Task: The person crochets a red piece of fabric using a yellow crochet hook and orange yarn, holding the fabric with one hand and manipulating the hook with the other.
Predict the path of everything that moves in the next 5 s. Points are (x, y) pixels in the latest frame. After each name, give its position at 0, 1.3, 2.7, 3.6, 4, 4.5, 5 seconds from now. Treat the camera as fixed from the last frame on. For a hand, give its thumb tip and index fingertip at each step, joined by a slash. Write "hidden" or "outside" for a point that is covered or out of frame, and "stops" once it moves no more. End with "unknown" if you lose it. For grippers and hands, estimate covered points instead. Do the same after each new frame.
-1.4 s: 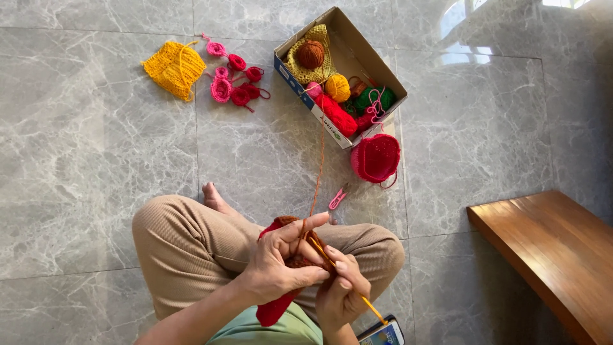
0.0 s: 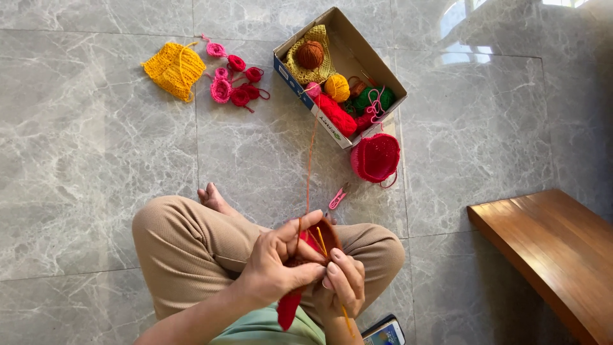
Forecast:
yellow crochet hook: (335, 281) (362, 289) (378, 278) (359, 257) (367, 281) (332, 278) (369, 291)
red and orange crocheted piece: (305, 268) (291, 270) (291, 270) (300, 277) (304, 267) (308, 260) (302, 265)
left hand: (317, 272)/(320, 218) (313, 266)/(312, 196) (304, 272)/(320, 241) (306, 269)/(321, 226) (302, 264)/(316, 226) (315, 266)/(316, 218) (308, 261)/(317, 243)
right hand: (330, 275)/(329, 272) (359, 289)/(356, 277) (389, 285)/(373, 272) (372, 259)/(356, 253) (364, 277)/(358, 271) (324, 272)/(327, 268) (377, 299)/(365, 285)

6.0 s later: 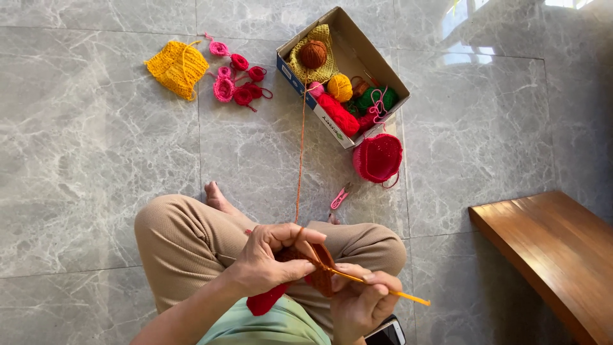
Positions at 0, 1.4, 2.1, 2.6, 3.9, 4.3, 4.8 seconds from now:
yellow crochet hook: (375, 286) (369, 274) (352, 262) (351, 298) (347, 287) (374, 284) (344, 286)
red and orange crocheted piece: (295, 272) (289, 282) (290, 283) (309, 258) (297, 268) (294, 265) (302, 285)
left hand: (311, 269)/(321, 243) (313, 274)/(330, 225) (300, 267)/(318, 224) (304, 259)/(313, 224) (321, 281)/(329, 217) (311, 270)/(322, 229) (322, 282)/(330, 228)
right hand: (387, 294)/(371, 281) (381, 280)/(364, 271) (366, 266)/(351, 258) (344, 294)/(344, 281) (343, 291)/(340, 278) (383, 291)/(369, 278) (338, 289)/(339, 279)

